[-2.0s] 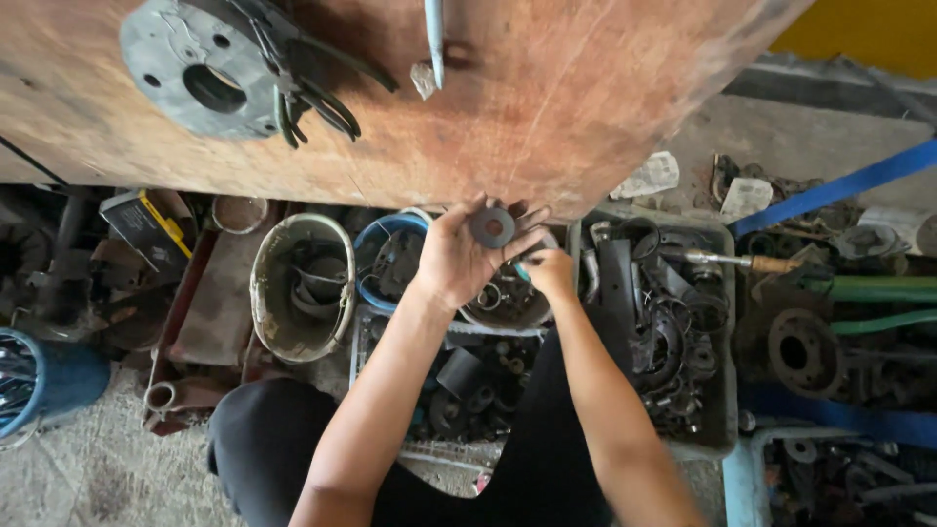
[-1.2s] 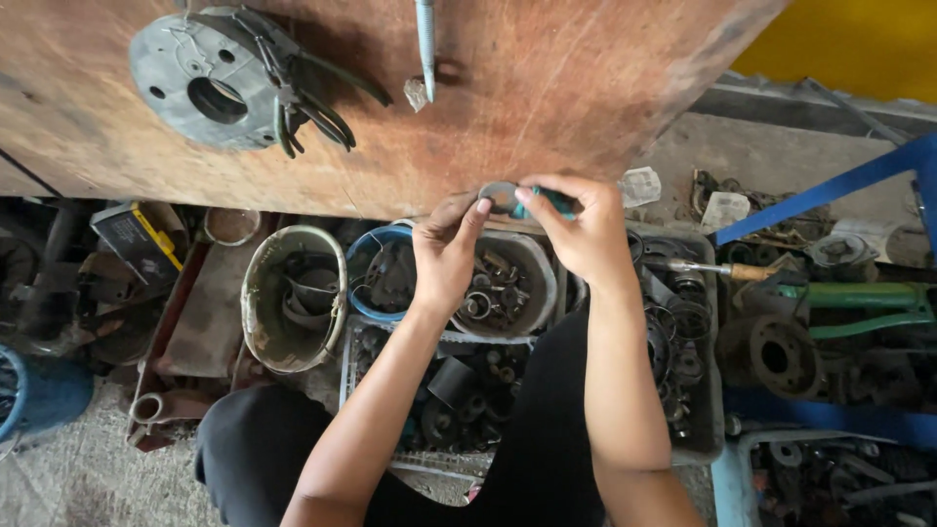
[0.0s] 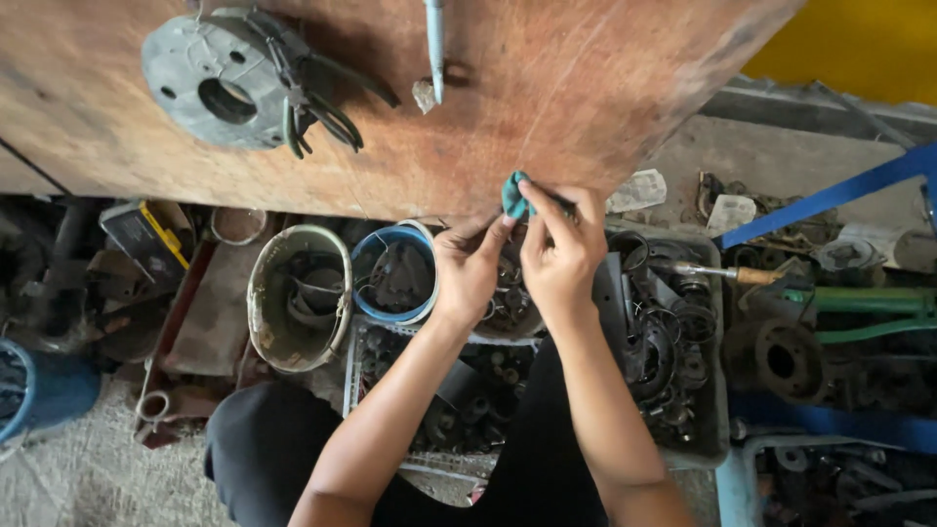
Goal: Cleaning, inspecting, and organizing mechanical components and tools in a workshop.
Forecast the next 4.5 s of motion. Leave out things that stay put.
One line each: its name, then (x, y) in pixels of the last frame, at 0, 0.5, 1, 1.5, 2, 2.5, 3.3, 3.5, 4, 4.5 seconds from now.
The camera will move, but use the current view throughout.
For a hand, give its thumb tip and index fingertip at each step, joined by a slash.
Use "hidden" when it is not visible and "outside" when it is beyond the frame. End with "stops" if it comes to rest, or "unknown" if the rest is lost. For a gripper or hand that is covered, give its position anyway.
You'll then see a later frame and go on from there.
flat gray metal washer: (512, 198) (521, 203) (516, 189) (514, 200) (508, 204) (514, 200) (515, 200) (519, 203) (504, 226) (484, 290)
small teal cloth: (515, 195) (530, 199) (520, 211) (514, 227) (542, 215) (519, 196) (510, 206) (510, 207) (515, 220) (501, 284)
left hand: (509, 221)/(515, 209) (515, 224)/(520, 211) (497, 215)/(504, 202) (495, 221)/(506, 208) (497, 223)/(492, 194) (501, 216)/(500, 196) (492, 208)/(496, 195) (494, 211)/(502, 198) (492, 229)/(497, 221) (484, 292)/(477, 285)
right hand: (537, 204)/(522, 180) (548, 210)/(539, 184) (527, 229)/(518, 206) (522, 237)/(516, 213) (547, 226)/(549, 204) (541, 216)/(529, 190) (520, 236)/(507, 213) (519, 230)/(506, 207) (523, 222)/(529, 213) (506, 286)/(511, 281)

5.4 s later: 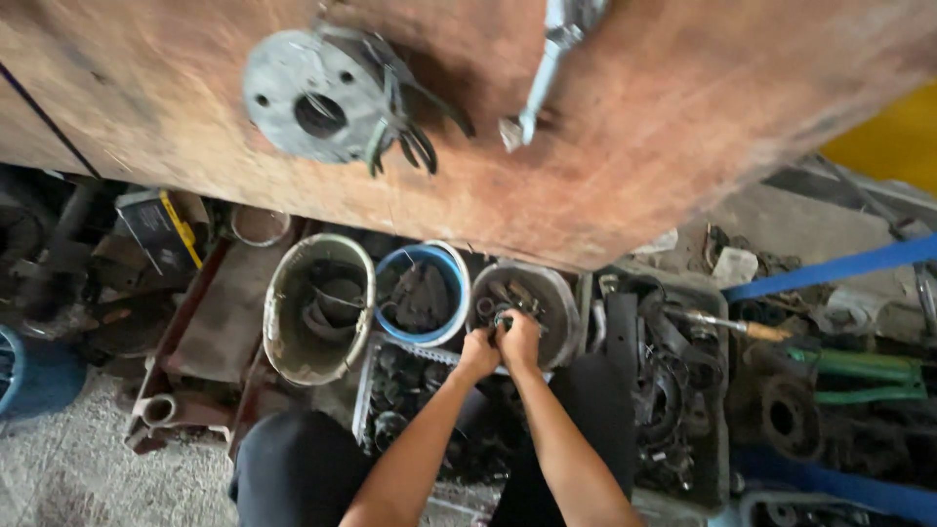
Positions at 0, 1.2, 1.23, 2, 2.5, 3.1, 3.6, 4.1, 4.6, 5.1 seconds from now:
small teal cloth: (504, 321) (383, 416) (383, 417) hidden hidden hidden hidden hidden hidden hidden
small silver combination wrench: hidden outside outside outside hidden hidden (535, 31) (506, 221) (394, 165) outside
left hand: (503, 335)/(502, 331) (184, 324)/(221, 313) (156, 301)/(202, 289) unknown
right hand: (497, 322)/(502, 314) (375, 424)/(392, 410) (371, 418)/(391, 403) unknown

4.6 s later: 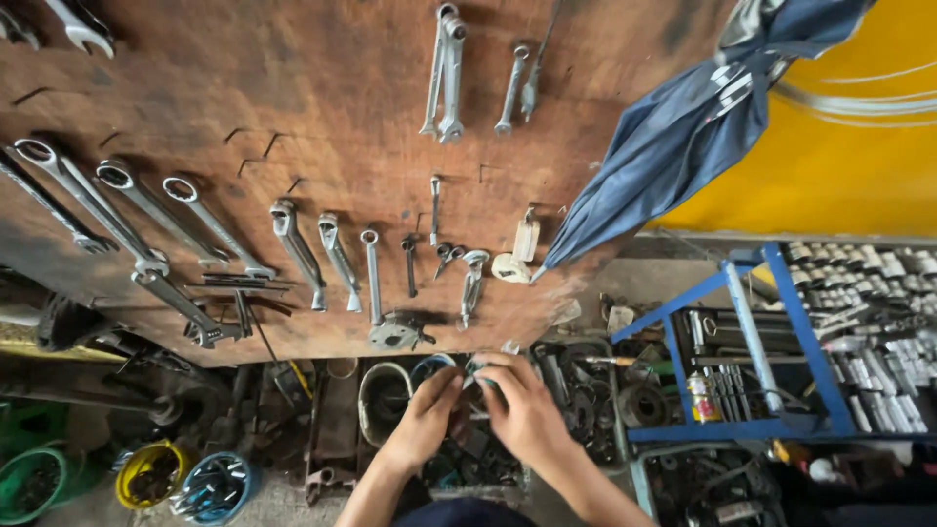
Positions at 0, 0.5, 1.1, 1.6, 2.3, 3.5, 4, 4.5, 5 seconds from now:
small teal cloth: (480, 375) (428, 293) (433, 271) (453, 260) (455, 250) (446, 330) (448, 300) (467, 282) (469, 283)
small silver combination wrench: (471, 379) (457, 316) (480, 290) (471, 309) (470, 308) (436, 342) (454, 328) (467, 326) (458, 325)
left hand: (458, 381)/(471, 377) (403, 311)/(417, 312) (421, 305)/(426, 289) (427, 311)/(442, 309) (429, 309)/(441, 307) (403, 310)/(407, 306) (432, 305)/(426, 287) (413, 321)/(416, 329) (406, 318)/(413, 318)
right hand: (481, 386)/(479, 366) (439, 319)/(414, 301) (444, 300)/(424, 285) (471, 279)/(455, 267) (465, 265)/(456, 253) (435, 340)/(433, 323) (438, 322)/(440, 312) (463, 293)/(465, 276) (459, 294)/(464, 274)

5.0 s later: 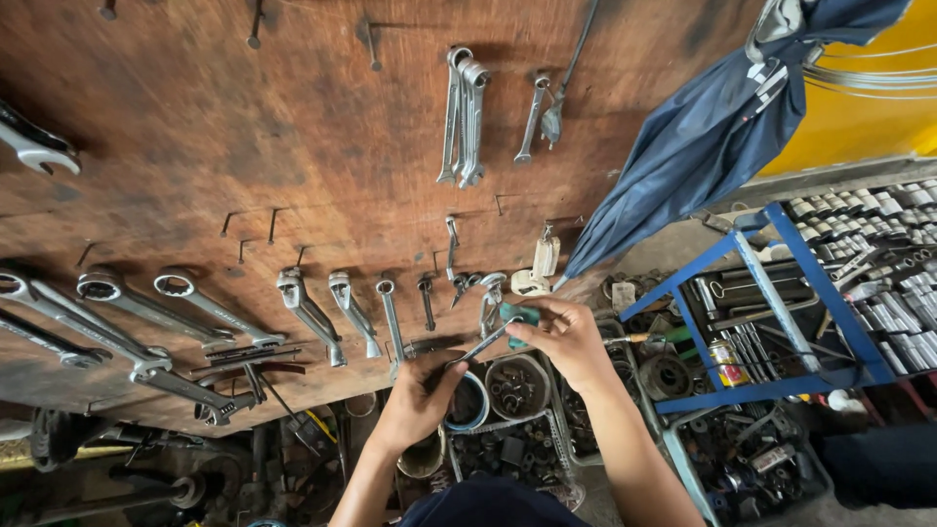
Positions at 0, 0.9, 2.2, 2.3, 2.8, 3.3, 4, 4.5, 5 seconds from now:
small teal cloth: (518, 318) (492, 353) (578, 169) (572, 161) (580, 163) (663, 275) (634, 289) (630, 291) (618, 291)
small silver combination wrench: (485, 344) (474, 356) (538, 186) (531, 184) (535, 169) (585, 153) (585, 158) (585, 154) (561, 126)
small silver combination wrench: (531, 120) (531, 120) (531, 120) (531, 120) (563, 148) (657, 262) (631, 280) (630, 278) (614, 280)
left hand: (464, 367)/(468, 365) (455, 375)/(464, 368) (535, 224)/(546, 224) (531, 221)/(541, 222) (534, 211)/(550, 215) (576, 190)/(585, 196) (573, 194)/(579, 198) (573, 186)/(576, 180) (554, 165)/(559, 171)
right hand: (512, 331)/(510, 308) (486, 360)/(482, 346) (547, 144)/(550, 128) (543, 132)/(560, 118) (559, 142)/(560, 144) (642, 247)/(642, 246) (614, 270)/(614, 269) (614, 269)/(612, 270) (597, 274)/(596, 273)

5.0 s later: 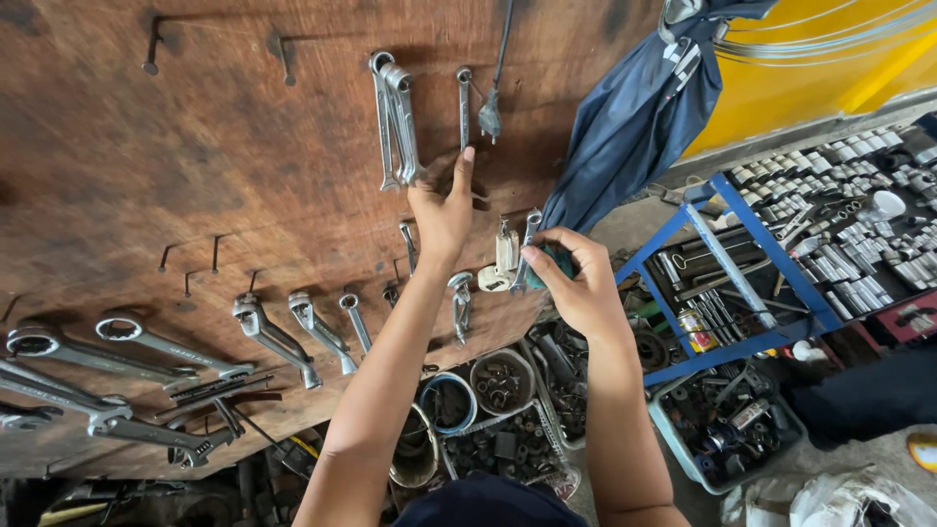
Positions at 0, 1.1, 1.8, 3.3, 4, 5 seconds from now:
small teal cloth: (546, 265) (455, 336) (433, 322) (439, 352) (444, 305) (465, 282)
small silver combination wrench: (464, 113) (410, 120) stops
small silver combination wrench: (526, 252) (437, 326) (442, 338) (407, 350) (430, 323) (435, 320)
left hand: (470, 152)/(478, 158) (443, 356)/(451, 348) (439, 364)/(450, 355) (388, 336)/(393, 323) (431, 363)/(434, 366) (418, 351)/(429, 378)
right hand: (524, 251)/(525, 251) (442, 354)/(432, 328) (450, 323)/(439, 313) (437, 368)/(428, 351) (435, 326)/(436, 306) (457, 304)/(458, 280)

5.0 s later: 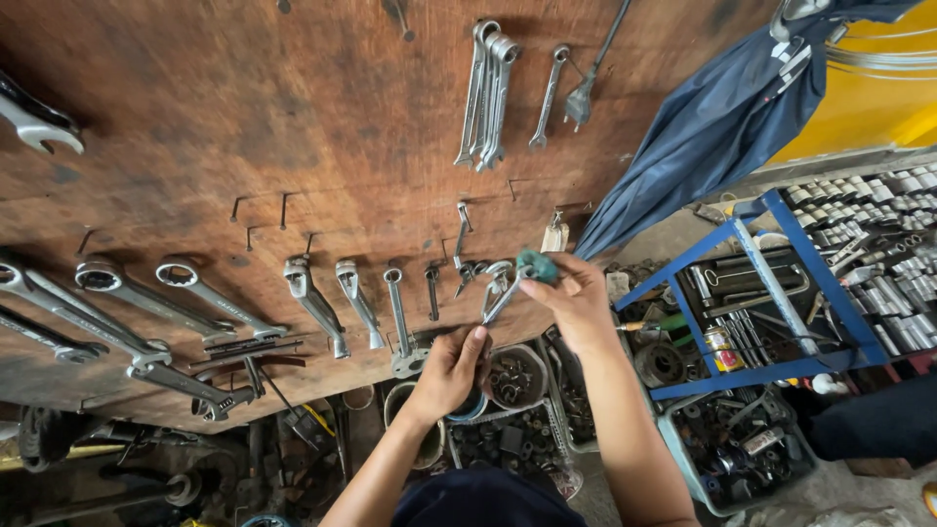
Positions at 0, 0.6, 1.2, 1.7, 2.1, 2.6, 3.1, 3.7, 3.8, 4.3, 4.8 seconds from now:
small teal cloth: (536, 266) (517, 291) (578, 254) (551, 215) hidden hidden hidden hidden hidden hidden hidden
small silver combination wrench: (502, 300) (520, 257) (566, 196) (577, 115) (553, 111) stops
left hand: (481, 329)/(486, 358) (523, 239)/(517, 235) (585, 161)/(565, 178) (588, 103)/(579, 105) (563, 107)/(546, 107) (469, 222)/(446, 159) (360, 199)/(339, 153) (270, 248)/(260, 225) (265, 255)/(255, 232) (254, 316)/(245, 293) (258, 264)/(242, 230)
right hand: (525, 287)/(529, 263) (517, 313)/(515, 307) (556, 240)/(570, 227) (563, 184)/(547, 192) (548, 187)/(531, 190) (859, 192)/(794, 236) unknown

